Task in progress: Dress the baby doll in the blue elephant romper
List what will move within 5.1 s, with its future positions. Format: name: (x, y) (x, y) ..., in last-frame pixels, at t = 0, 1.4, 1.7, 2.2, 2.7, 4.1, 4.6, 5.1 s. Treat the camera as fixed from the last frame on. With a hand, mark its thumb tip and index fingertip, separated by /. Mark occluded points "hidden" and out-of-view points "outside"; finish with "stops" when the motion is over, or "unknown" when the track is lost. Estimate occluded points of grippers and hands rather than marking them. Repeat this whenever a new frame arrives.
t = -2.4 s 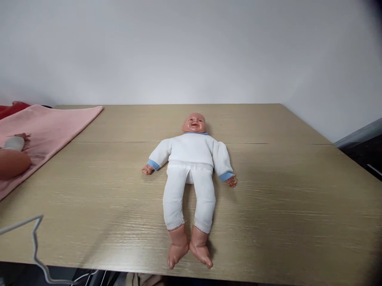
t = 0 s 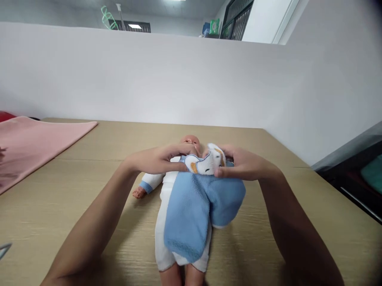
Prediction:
blue elephant romper: (200, 195) (207, 169) (204, 169) (207, 167) (202, 211) outside (175, 280) (178, 268)
left hand: (194, 170)/(201, 168) (184, 154)/(199, 156) (191, 153)/(201, 163) (200, 164)/(191, 165) (174, 207)/(180, 191) outside/(165, 247) (154, 282)/(154, 242) (148, 275)/(151, 245)
right hand: (210, 179)/(201, 163) (222, 168)/(193, 156) (203, 147)/(199, 157) (200, 161)/(196, 154) (203, 210)/(218, 207) (185, 285)/(177, 253) (187, 284)/(172, 252) (184, 270)/(186, 274)

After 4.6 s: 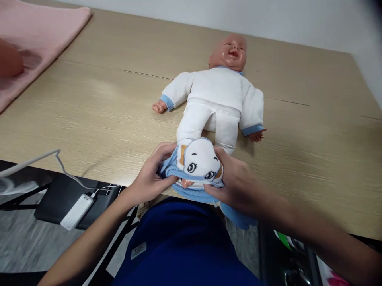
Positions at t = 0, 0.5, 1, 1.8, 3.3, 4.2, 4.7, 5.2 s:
blue elephant romper: (198, 175) (202, 168) (205, 160) (245, 164) (253, 149) (256, 155) (239, 151) (238, 145)
left hand: (179, 173)/(182, 148) (174, 169)/(179, 149) (186, 174)/(182, 162) (235, 179)/(241, 129) (251, 149)/(249, 131) (252, 143)/(242, 151) (250, 138)/(239, 142) (240, 158)/(246, 146)
right hand: (205, 180)/(199, 157) (208, 171)/(210, 173) (211, 164)/(220, 164) (246, 138)/(247, 141) (276, 134)/(274, 127) (281, 158)/(267, 158) (274, 139)/(242, 140) (265, 132)/(248, 138)

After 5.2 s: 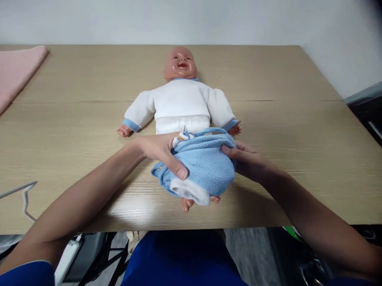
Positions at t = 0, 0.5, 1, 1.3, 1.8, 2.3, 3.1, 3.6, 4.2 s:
blue elephant romper: (199, 165) (201, 162) (208, 185) (213, 191) (211, 188) (210, 177) (201, 170) (203, 169) (200, 171)
left hand: (190, 189)/(210, 162) (205, 166)/(194, 168) (205, 179)/(210, 169) (206, 177)/(215, 156) (204, 186)/(220, 152) (206, 189)/(234, 155) (222, 175)/(211, 168) (190, 172)/(186, 155) (174, 188)/(170, 183)
right hand: (221, 147)/(212, 152) (221, 171)/(208, 169) (200, 203)/(200, 176) (211, 193)/(215, 175) (222, 193)/(218, 176) (220, 193)/(232, 171) unknown

